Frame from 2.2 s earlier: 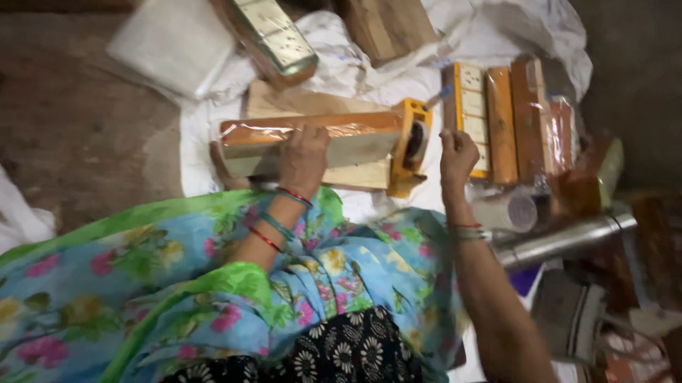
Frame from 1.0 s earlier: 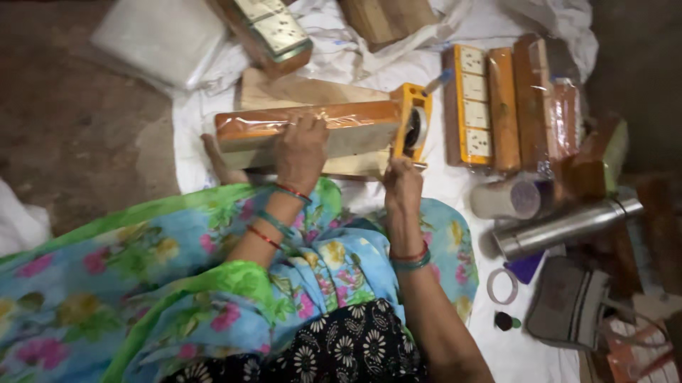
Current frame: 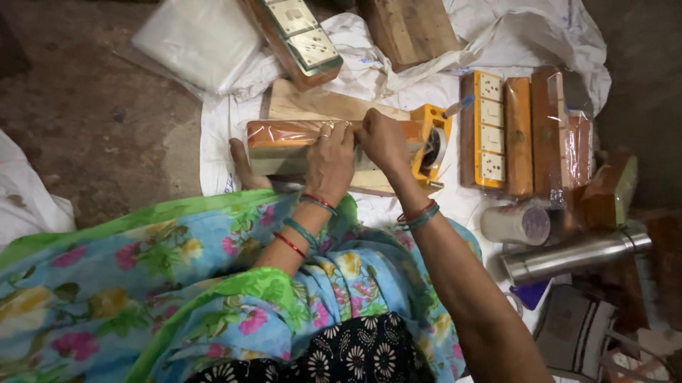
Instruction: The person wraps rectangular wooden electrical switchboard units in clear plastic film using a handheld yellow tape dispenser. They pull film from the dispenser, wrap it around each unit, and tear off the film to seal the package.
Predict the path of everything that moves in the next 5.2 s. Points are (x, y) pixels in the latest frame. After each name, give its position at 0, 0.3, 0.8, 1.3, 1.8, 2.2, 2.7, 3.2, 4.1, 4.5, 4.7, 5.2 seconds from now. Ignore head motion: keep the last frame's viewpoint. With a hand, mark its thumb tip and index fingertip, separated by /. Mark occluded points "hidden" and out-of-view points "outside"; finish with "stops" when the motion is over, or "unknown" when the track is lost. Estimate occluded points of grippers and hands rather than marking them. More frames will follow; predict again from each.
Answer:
plastic-wrapped wooden switchboard with orange edge: (335, 146) (333, 144) (337, 147) (334, 143) (353, 139) (360, 138) stops
left hand: (349, 144)/(350, 128) (353, 149)/(349, 121) (352, 157)/(350, 125) (271, 133)/(266, 130) (288, 138)/(279, 138) (260, 132)/(244, 135) (241, 134)/(271, 126) (303, 149)/(296, 130) (300, 161)/(305, 146) (306, 157)/(309, 146) stops
right hand: (358, 128)/(370, 128) (360, 148)/(373, 149) (361, 151)/(378, 116) (362, 148)/(363, 118) (381, 148)/(380, 113) (381, 147)/(379, 114) (381, 146)/(379, 112) (379, 147)/(379, 113) (438, 120)/(458, 94) (436, 161)/(433, 162) (441, 160)/(439, 161) (412, 187)/(417, 192)

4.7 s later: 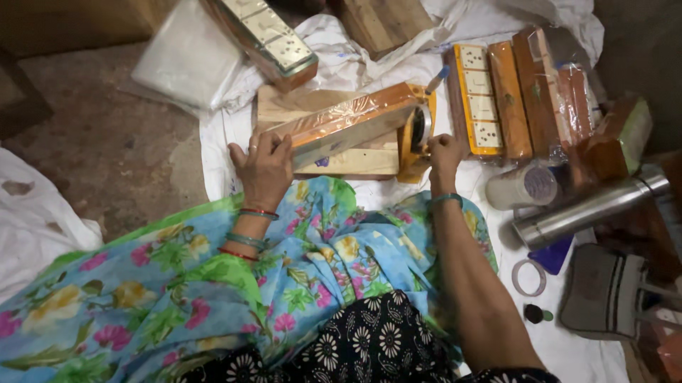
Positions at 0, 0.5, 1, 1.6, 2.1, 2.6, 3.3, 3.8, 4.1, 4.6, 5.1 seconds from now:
plastic-wrapped wooden switchboard with orange edge: (341, 127) (339, 124) (330, 124) (329, 127) (327, 128) (342, 126) (303, 125) stops
left hand: (290, 150)/(289, 140) (291, 147)/(289, 137) (285, 147)/(281, 142) (281, 152)/(282, 129) (291, 152)/(267, 119) (289, 165)/(276, 135) (279, 148)/(265, 115) (370, 126)/(357, 97) (365, 119)/(360, 101) (359, 122)/(370, 89) (366, 127)/(369, 116)
right hand: (431, 140)/(430, 141) (408, 172)/(414, 176) (315, 121)/(314, 124) (301, 129)/(311, 122) (323, 153)/(334, 157) (445, 147)/(444, 148) (431, 169)/(430, 174) (410, 164)/(408, 165) (392, 108)/(387, 111) (368, 115)/(382, 113) (373, 136)/(388, 138)

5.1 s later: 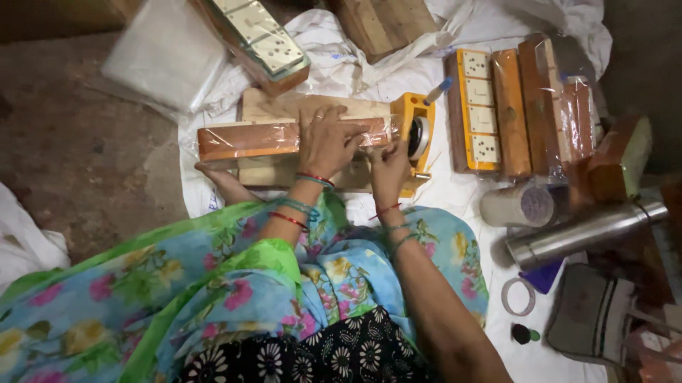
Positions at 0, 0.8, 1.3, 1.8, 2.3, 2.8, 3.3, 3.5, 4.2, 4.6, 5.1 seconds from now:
plastic-wrapped wooden switchboard with orange edge: (293, 139) (344, 122) (303, 134) (300, 142) (313, 141) (297, 145) (320, 146) (320, 146) (308, 136) (306, 136) (311, 124)
left hand: (362, 142)/(365, 130) (334, 147)/(325, 94) (327, 122)/(296, 30) (332, 117)/(326, 81) (337, 91)/(344, 86) (310, 116)/(314, 77) (260, 9)/(248, 1) (308, 130)/(248, 61) (328, 147)/(313, 93) (325, 92)/(319, 83) (311, 63)/outside
right hand: (369, 149)/(385, 152) (370, 182)/(375, 180) (356, 157)/(355, 79) (347, 122)/(341, 94) (346, 105)/(343, 92) (357, 115)/(343, 86) (448, 57)/(450, 27) (370, 135)/(383, 76) (363, 124)/(338, 79) (350, 91)/(343, 74) (351, 61)/(347, 47)

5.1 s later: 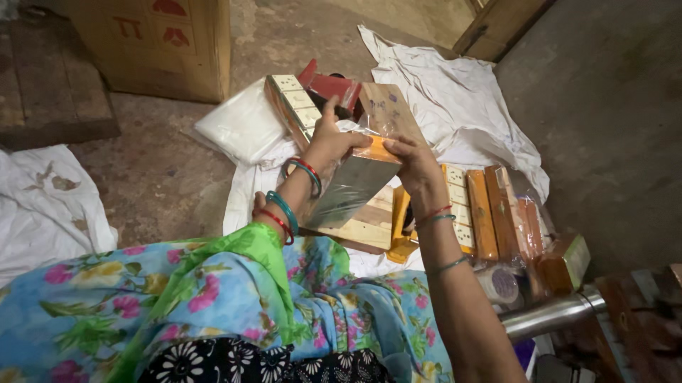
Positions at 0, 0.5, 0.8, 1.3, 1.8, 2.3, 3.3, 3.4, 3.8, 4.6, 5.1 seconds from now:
plastic-wrapped wooden switchboard with orange edge: (357, 177) (358, 179) (365, 179) (373, 171) (377, 166) (380, 157) (365, 162) (366, 162) (361, 165) (370, 163) (372, 167)
left hand: (367, 138)/(338, 96) (372, 144)/(373, 134) (379, 176)/(378, 152) (380, 165)/(381, 149) (376, 163)/(377, 150) (376, 160)/(379, 147) (388, 159)/(380, 152) (387, 161)/(380, 153) (390, 165)/(389, 152) (394, 164)/(394, 144) (378, 175)/(346, 106)
right hand: (390, 142)/(387, 136) (391, 151)/(386, 146) (393, 156)/(385, 150) (390, 178)/(386, 154) (432, 240)/(433, 238) (434, 240)/(431, 244) (412, 143)/(406, 148) (399, 133)/(394, 140) (392, 147)/(407, 148) (372, 192)/(373, 192) (433, 239)/(435, 240)

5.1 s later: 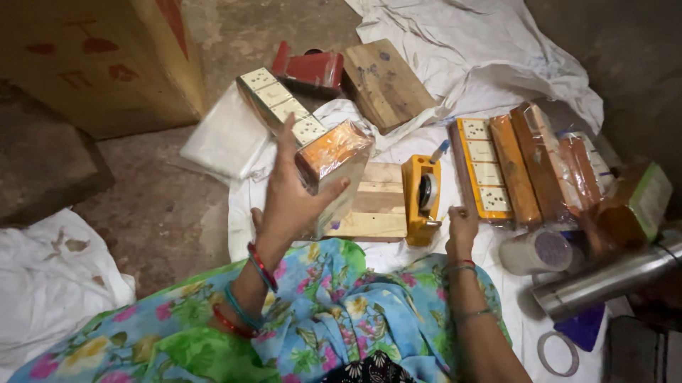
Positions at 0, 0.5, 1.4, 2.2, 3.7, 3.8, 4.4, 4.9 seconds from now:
plastic-wrapped wooden switchboard with orange edge: (330, 172) (342, 180) (323, 168) (315, 176) (343, 176) (347, 178) (322, 177) (314, 179)
left hand: (343, 177)/(283, 108) (341, 187)/(284, 139) (324, 164)/(259, 120) (329, 167)/(332, 138) (320, 242)/(299, 215) (319, 244)/(298, 213) (348, 204)/(309, 148) (333, 184)/(316, 143)
right hand: (451, 207)/(454, 208) (445, 226)/(443, 231) (407, 150)/(400, 148) (344, 153)/(351, 137) (437, 217)/(432, 218) (444, 215)/(440, 220) (408, 226)/(409, 229) (338, 143)/(335, 138)

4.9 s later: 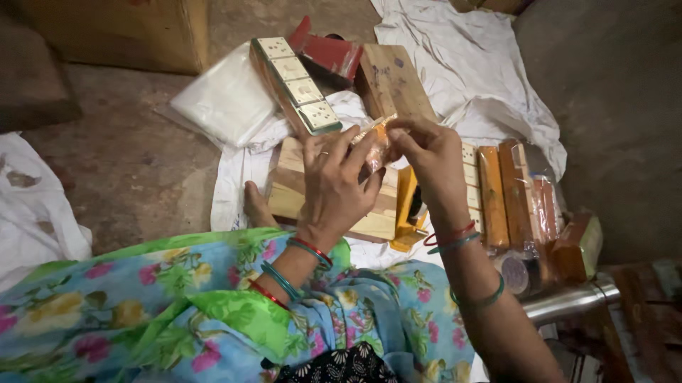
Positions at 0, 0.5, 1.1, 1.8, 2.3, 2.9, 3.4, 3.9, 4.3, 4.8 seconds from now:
plastic-wrapped wooden switchboard with orange edge: (360, 162) (360, 157) (357, 161) (346, 174) (328, 186) (330, 191) (327, 188) stops
left hand: (378, 170)/(377, 126) (379, 166)/(381, 130) (371, 168)/(372, 127) (332, 215)/(316, 180) (320, 204)/(309, 172) (284, 201)/(271, 177) (246, 187)/(253, 173) (318, 211)/(311, 166) (313, 200)/(303, 151) (313, 191)/(319, 171)
right hand: (392, 131)/(387, 126) (389, 136)/(404, 135) (371, 164)/(383, 176) (351, 238)/(357, 240) (350, 237)/(354, 238) (447, 225)/(450, 225) (436, 221)/(433, 224) (392, 237)/(395, 238) (339, 180)/(334, 178) (324, 178)/(334, 178)

